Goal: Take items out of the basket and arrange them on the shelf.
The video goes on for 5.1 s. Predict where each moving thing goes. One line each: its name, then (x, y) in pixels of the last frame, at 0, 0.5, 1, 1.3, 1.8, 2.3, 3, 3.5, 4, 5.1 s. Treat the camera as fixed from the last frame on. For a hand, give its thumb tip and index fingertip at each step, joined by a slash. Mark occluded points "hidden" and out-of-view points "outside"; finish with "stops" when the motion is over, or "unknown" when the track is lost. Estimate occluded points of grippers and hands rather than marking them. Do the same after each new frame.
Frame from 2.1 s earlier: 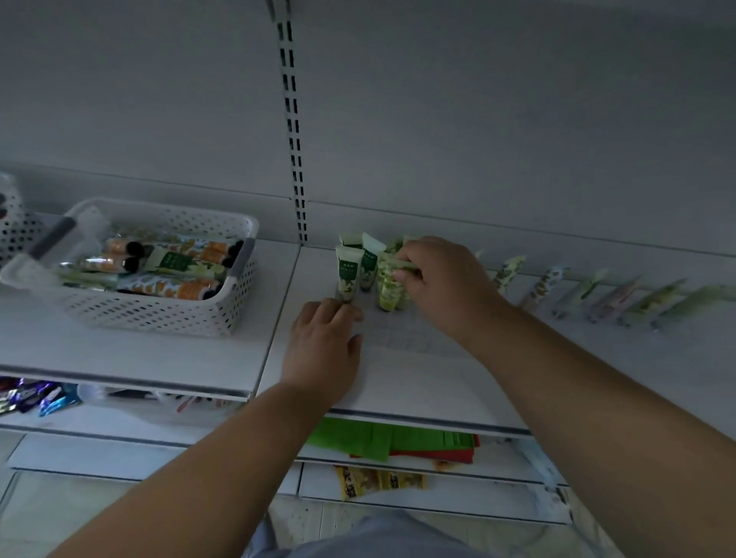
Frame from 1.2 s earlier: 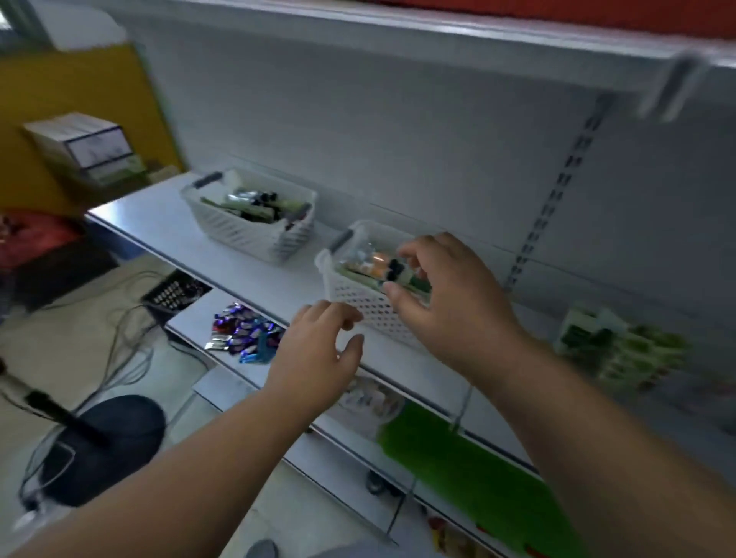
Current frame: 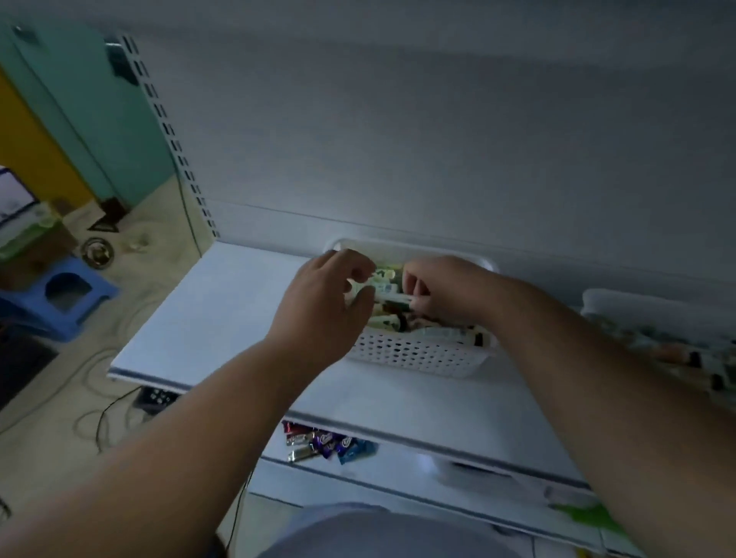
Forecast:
pale tube with dark green label: (394, 299) (463, 292) (654, 351) outside outside outside outside hidden hidden hidden
pale tube with dark green label: hidden hidden (546, 310) outside outside outside outside outside outside outside
left hand: (369, 285)/(374, 269) (405, 316)/(407, 304) (537, 278)/(537, 268) outside outside outside outside outside outside (436, 400)/(424, 380)
right hand: (420, 301)/(412, 297) (470, 299)/(457, 279) (640, 362)/(633, 332) outside outside outside outside outside outside (468, 324)/(463, 301)

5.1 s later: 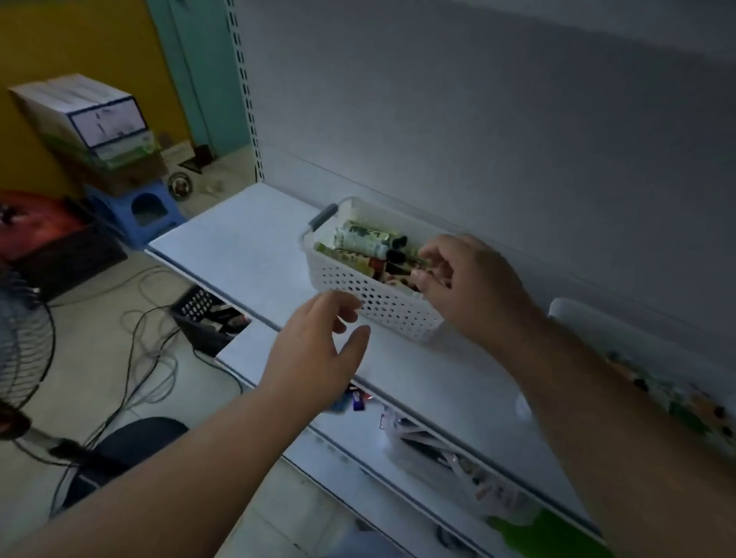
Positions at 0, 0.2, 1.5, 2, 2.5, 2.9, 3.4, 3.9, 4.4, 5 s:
pale tube with dark green label: (366, 244) (356, 234) (435, 241) outside outside outside outside hidden hidden hidden
pale tube with dark green label: hidden hidden (378, 219) (652, 472) outside outside outside outside hidden hidden
left hand: (367, 325)/(362, 306) (341, 280)/(337, 265) (379, 236)/(384, 209) (634, 473)/(637, 444) outside outside outside outside outside (437, 473)/(424, 431)
right hand: (414, 272)/(419, 255) (370, 240)/(370, 224) (436, 254)/(437, 245) outside outside outside outside outside outside (508, 423)/(515, 364)

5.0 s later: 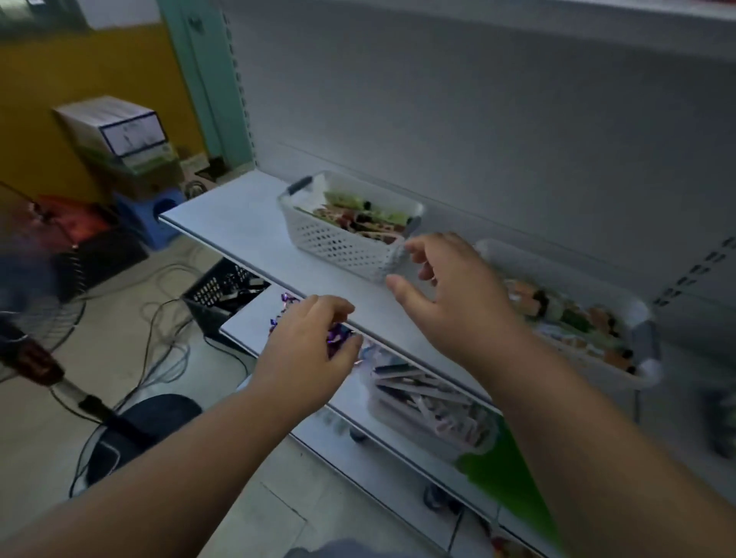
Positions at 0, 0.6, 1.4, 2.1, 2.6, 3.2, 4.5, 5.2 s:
lime green patterned tube: hidden hidden (369, 238) (371, 203) (423, 215) outside outside outside
lime green patterned tube: hidden (329, 181) (348, 191) (358, 204) (378, 194) (620, 399) outside outside
left hand: (358, 336)/(351, 310) (309, 220)/(309, 207) (347, 190)/(357, 180) (338, 203)/(354, 196) (376, 183)/(382, 188) (599, 399)/(615, 386) outside outside
right hand: (387, 272)/(400, 241) (363, 195)/(369, 183) (394, 225)/(378, 227) (369, 212)/(375, 200) (407, 201)/(423, 195) outside outside outside

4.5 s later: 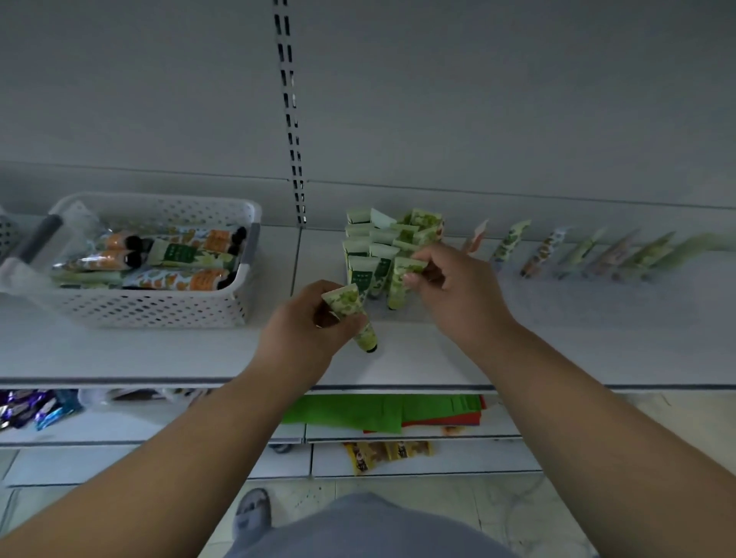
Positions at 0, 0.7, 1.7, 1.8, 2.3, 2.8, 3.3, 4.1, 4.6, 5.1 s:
lime green patterned tube: (352, 316) (452, 265) hidden hidden hidden hidden hidden hidden hidden hidden
pale tube with dark green label: hidden hidden hidden hidden hidden hidden outside outside (206, 357) (394, 289)
lime green patterned tube: outside outside outside outside outside outside outside outside (40, 349) (291, 307)
left hand: (364, 316)/(355, 303) (403, 338)/(391, 305) (225, 348)/(220, 319) (125, 359)/(117, 328) outside outside outside outside (44, 362)/(36, 327) (254, 294)/(273, 311)
right hand: (406, 273)/(409, 261) (461, 253)/(464, 251) (212, 283)/(226, 239) (91, 289)/(111, 238) outside outside outside outside (145, 319)/(131, 327) (387, 271)/(398, 272)

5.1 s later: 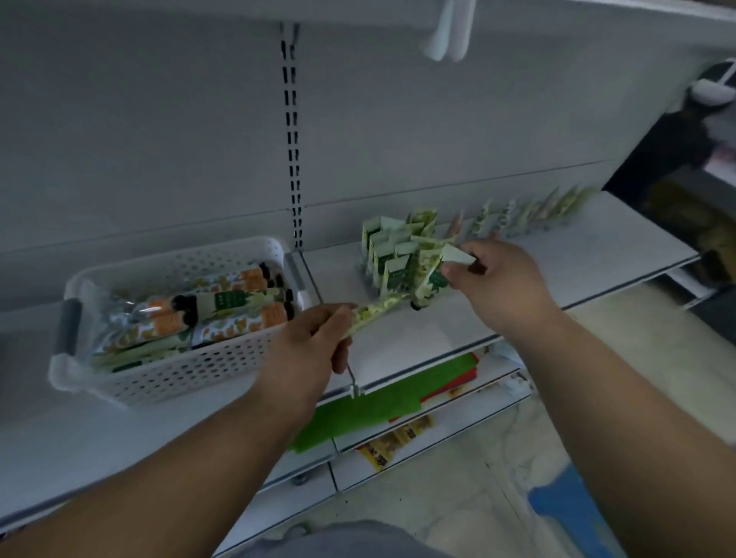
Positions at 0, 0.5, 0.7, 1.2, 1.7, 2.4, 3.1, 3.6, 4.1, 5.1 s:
pale tube with dark green label: (438, 274) (412, 274) (412, 280) stops
lime green patterned tube: (374, 311) (385, 305) (424, 290) (443, 258) (428, 272) stops
strawberry print tube: hidden hidden hidden hidden hidden hidden hidden outside outside (135, 361)
left hand: (342, 309)/(359, 319) (397, 326)/(395, 313) (436, 306)/(432, 293) (444, 319)/(426, 293) (439, 320)/(428, 299) outside outside outside outside (59, 426)/(19, 410)
right hand: (444, 258)/(446, 258) (422, 261)/(416, 250) (443, 274)/(450, 274) (462, 241)/(462, 239) (460, 255)/(456, 235) outside outside outside outside (102, 396)/(120, 355)

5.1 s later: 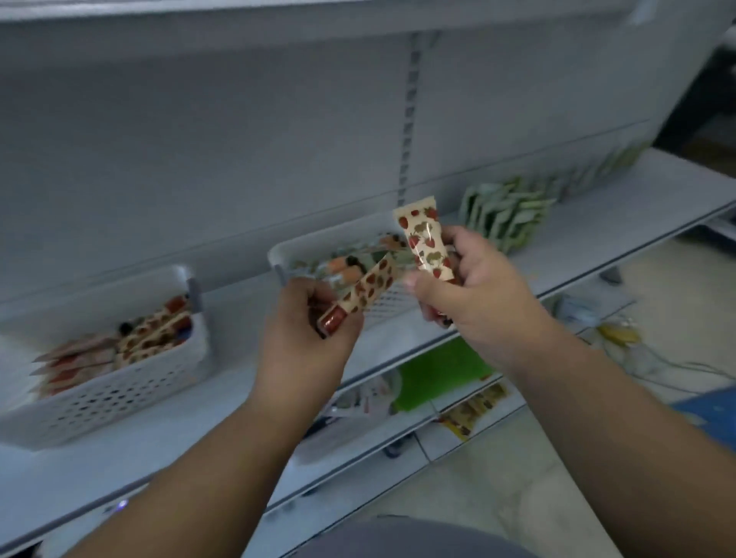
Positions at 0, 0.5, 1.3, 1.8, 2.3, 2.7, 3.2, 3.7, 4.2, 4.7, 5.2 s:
strawberry print tube: (427, 247) (634, 193) (585, 159) (533, 189) (562, 169) hidden hidden hidden hidden hidden hidden
strawberry print tube: (358, 296) (539, 233) (561, 210) (558, 215) (575, 191) (537, 194) hidden hidden hidden hidden hidden
strawberry print tube: (161, 345) (161, 345) (161, 345) (161, 345) (161, 345) (161, 345) (161, 345) (161, 345) (161, 345) (148, 351) (135, 284)
left hand: (356, 311)/(338, 299) (541, 249)/(533, 244) (571, 226)/(567, 219) (565, 229)/(565, 225) (575, 226)/(560, 213) (568, 241)/(546, 224) (575, 240)/(559, 227) (439, 377)/(413, 356) (218, 430)/(188, 405) (50, 392)/(29, 368) (60, 333)/(67, 317)
right hand: (404, 274)/(411, 248) (623, 193)/(619, 198) (578, 154)/(580, 143) (533, 176)/(529, 177) (572, 179)/(575, 180) (538, 181)/(537, 184) (586, 182)/(570, 169) (468, 289)/(442, 265) (219, 334)/(207, 307) (128, 358)/(128, 343) (108, 287)/(107, 274)

